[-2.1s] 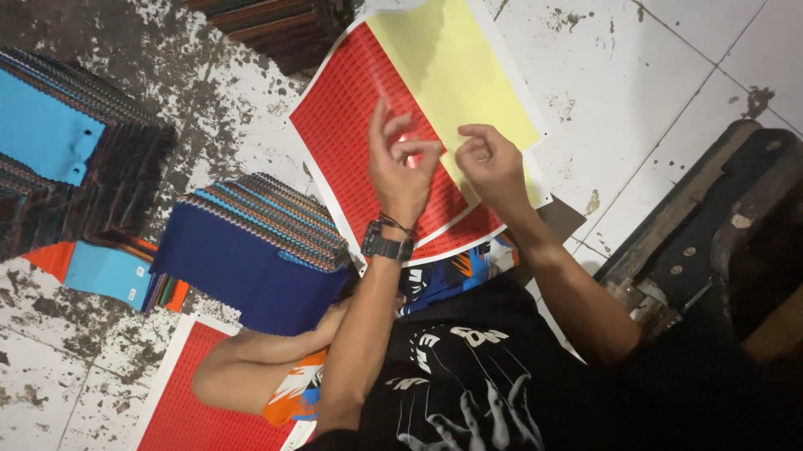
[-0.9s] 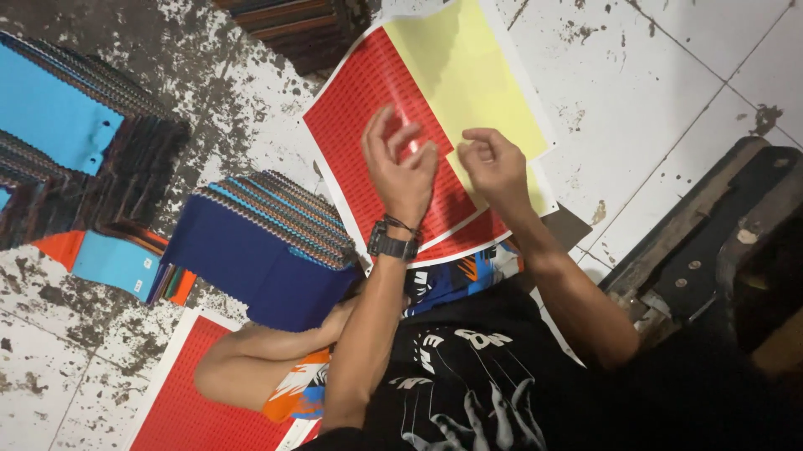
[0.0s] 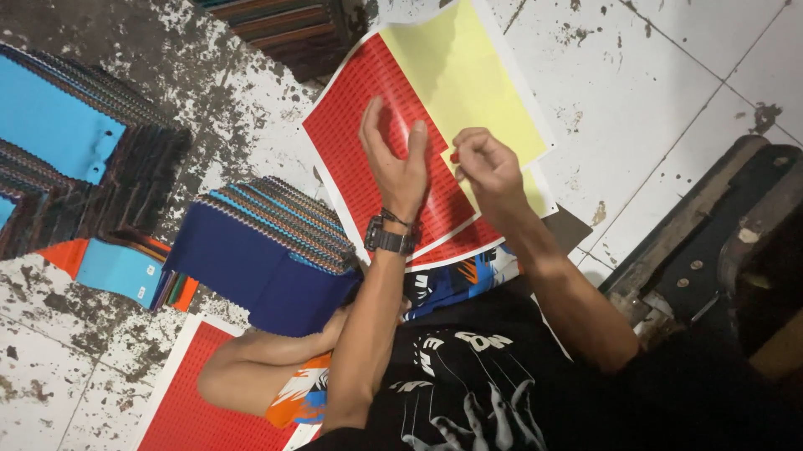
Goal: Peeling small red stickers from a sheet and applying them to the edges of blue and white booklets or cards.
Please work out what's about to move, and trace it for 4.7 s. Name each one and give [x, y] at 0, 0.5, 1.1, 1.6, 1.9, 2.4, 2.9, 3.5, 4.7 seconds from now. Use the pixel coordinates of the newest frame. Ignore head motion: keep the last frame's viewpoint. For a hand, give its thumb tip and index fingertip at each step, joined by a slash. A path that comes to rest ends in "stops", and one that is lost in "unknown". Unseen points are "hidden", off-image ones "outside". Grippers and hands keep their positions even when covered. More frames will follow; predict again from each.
small red sticker: hidden hidden hidden hidden [213, 238] [182, 329] [169, 279] [178, 265] hidden
small red sticker: hidden hidden hidden hidden [172, 219] [114, 325] hidden hidden [151, 300]
small red sticker: hidden hidden hidden [352, 198] [247, 303] [183, 366] hidden hidden hidden
left hand: [423, 123]/[378, 97] [434, 148]/[390, 105] [433, 148]/[395, 81] [312, 156]/[299, 124] [190, 267]/[219, 227] [123, 352]/[177, 324] [175, 323]/[163, 309] [184, 315]/[174, 292] [159, 321]/[111, 303]
right hand: [462, 147]/[461, 154] [446, 150]/[458, 136] [445, 145]/[447, 150] [370, 223]/[376, 215] [304, 224]/[306, 204] [193, 325]/[188, 323] [180, 276]/[181, 274] [184, 262]/[191, 257] [216, 277]/[214, 275]

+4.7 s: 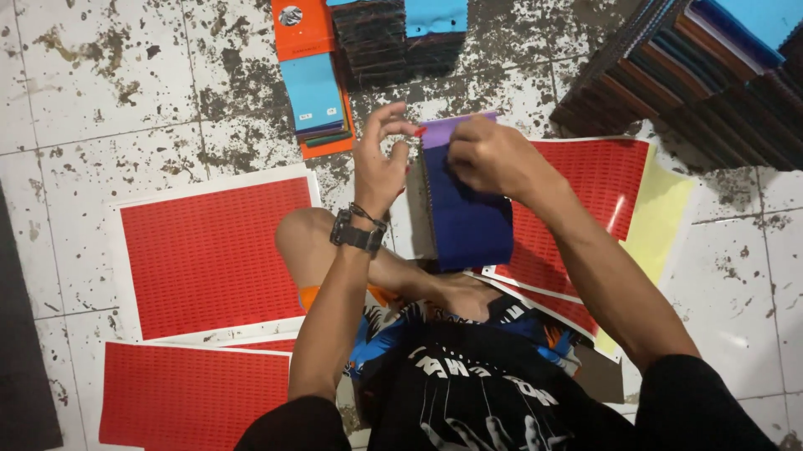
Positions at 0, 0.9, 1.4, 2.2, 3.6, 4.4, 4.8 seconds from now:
left hand: [397, 148]/[404, 106] [394, 154]/[418, 137] [417, 138]/[423, 140] [398, 143]/[402, 105] [394, 150]/[425, 136] [388, 152]/[411, 128] [401, 140]/[398, 106]
right hand: [450, 163]/[455, 161] [441, 130]/[442, 132] [452, 128]/[451, 110] [459, 170]/[459, 163] [444, 137]/[448, 139] [452, 121]/[455, 128] [456, 161]/[451, 157]

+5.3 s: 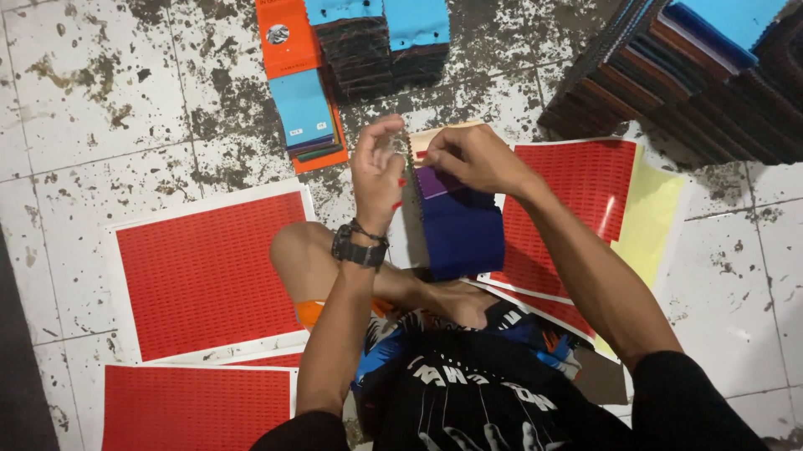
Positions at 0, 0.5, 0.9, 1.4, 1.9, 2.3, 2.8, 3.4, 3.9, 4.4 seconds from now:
small red sticker: [401, 183] hidden hidden hidden [422, 166] [425, 144] [420, 139] [420, 138] hidden hidden
left hand: [397, 156]/[400, 123] [388, 165]/[415, 147] [398, 159]/[417, 148] [385, 151]/[393, 130] [421, 120]/[423, 106] [380, 127]/[381, 118] [393, 154]/[406, 151] [401, 153]/[416, 145] [381, 154]/[390, 141] [412, 114]/[416, 99]
right hand: [427, 160]/[426, 160] [429, 143]/[433, 145] [441, 137]/[444, 133] [439, 135]/[452, 144] [428, 164]/[423, 166] [435, 149]/[434, 147] [428, 145]/[431, 146] [446, 127]/[439, 119] [441, 131]/[447, 141] [438, 180]/[435, 174]

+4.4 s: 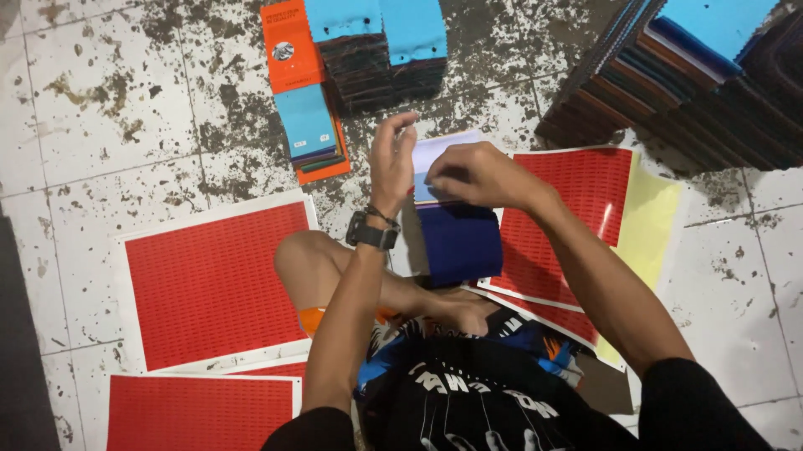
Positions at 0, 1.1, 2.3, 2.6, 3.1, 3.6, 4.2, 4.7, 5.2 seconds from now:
left hand: [410, 125]/[414, 110] [390, 160]/[401, 154] [399, 160]/[415, 153] [414, 168]/[421, 163] [401, 163]/[417, 149] [444, 271]/[424, 264] [446, 277]/[434, 271] [438, 250]/[416, 268] [416, 242]/[437, 243]
right hand: [436, 187]/[432, 181] [433, 151]/[432, 159] [457, 178]/[456, 173] [463, 220]/[444, 187] [448, 174]/[438, 147] [448, 175]/[440, 152] [444, 171]/[435, 143] [441, 159]/[436, 150] [457, 266]/[454, 260]

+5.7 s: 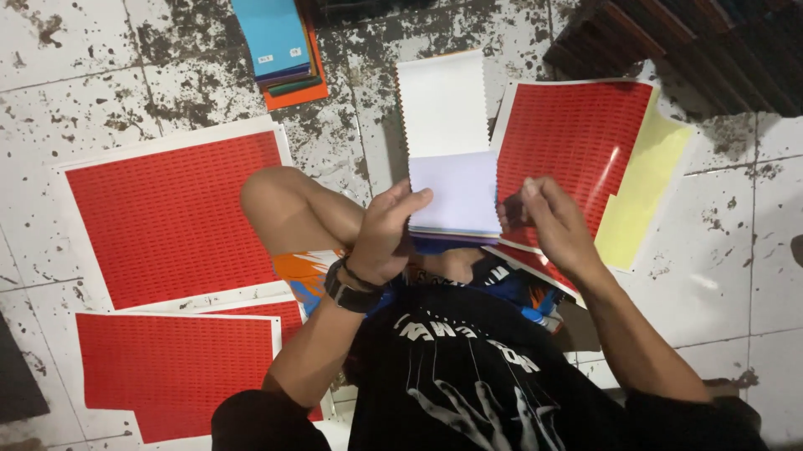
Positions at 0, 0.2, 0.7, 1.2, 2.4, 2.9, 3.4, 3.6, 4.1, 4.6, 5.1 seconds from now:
small red sticker: hidden hidden hidden hidden hidden hidden [610, 196] [609, 198] [634, 199] [634, 172] [640, 157]
left hand: [429, 190]/[435, 180] [431, 185]/[439, 174] [440, 203]/[433, 195] [422, 190]/[396, 161] [587, 205]/[594, 193] [596, 206]/[622, 181] [600, 212]/[620, 191] [600, 211]/[621, 190] [642, 204]/[635, 192] [599, 194]/[631, 174] [606, 194]/[640, 160]
right hand: [516, 185]/[502, 203] [523, 175]/[495, 191] [485, 200]/[508, 169] [483, 189]/[524, 138] [623, 195]/[631, 176] [603, 199]/[606, 199] [606, 204]/[611, 202] [607, 204]/[609, 202] [636, 219]/[629, 203] [598, 195]/[605, 194] [609, 194]/[610, 193]

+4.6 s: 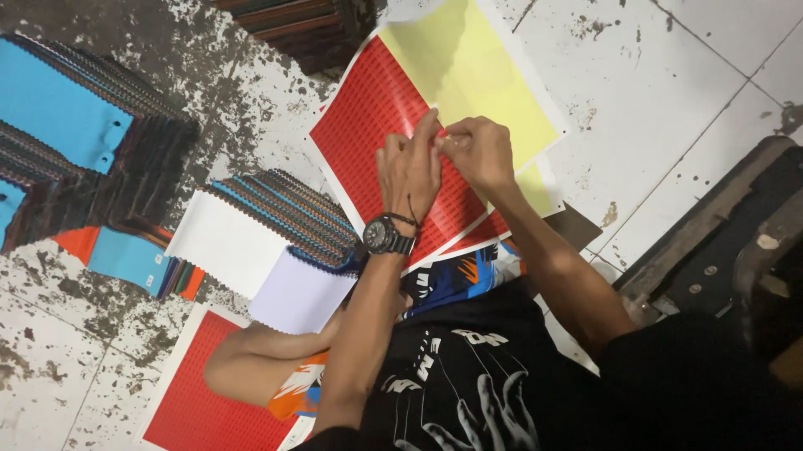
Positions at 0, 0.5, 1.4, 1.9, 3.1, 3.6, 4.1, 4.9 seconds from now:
small red sticker: [435, 109] [420, 99] [366, 75] hidden hidden hidden hidden hidden
left hand: [431, 150]/[432, 115] [432, 150]/[421, 105] [427, 126]/[367, 77] [433, 121]/[370, 80] [413, 119]/[365, 78] [417, 111]/[362, 80] [383, 103]/[349, 88] [414, 116]/[358, 70]
right hand: [440, 144]/[448, 132] [443, 138]/[445, 133] [436, 136]/[443, 130] [458, 110]/[450, 100] [428, 134]/[436, 122] [435, 109]/[439, 108] [394, 144]/[403, 115] [430, 121]/[437, 111]

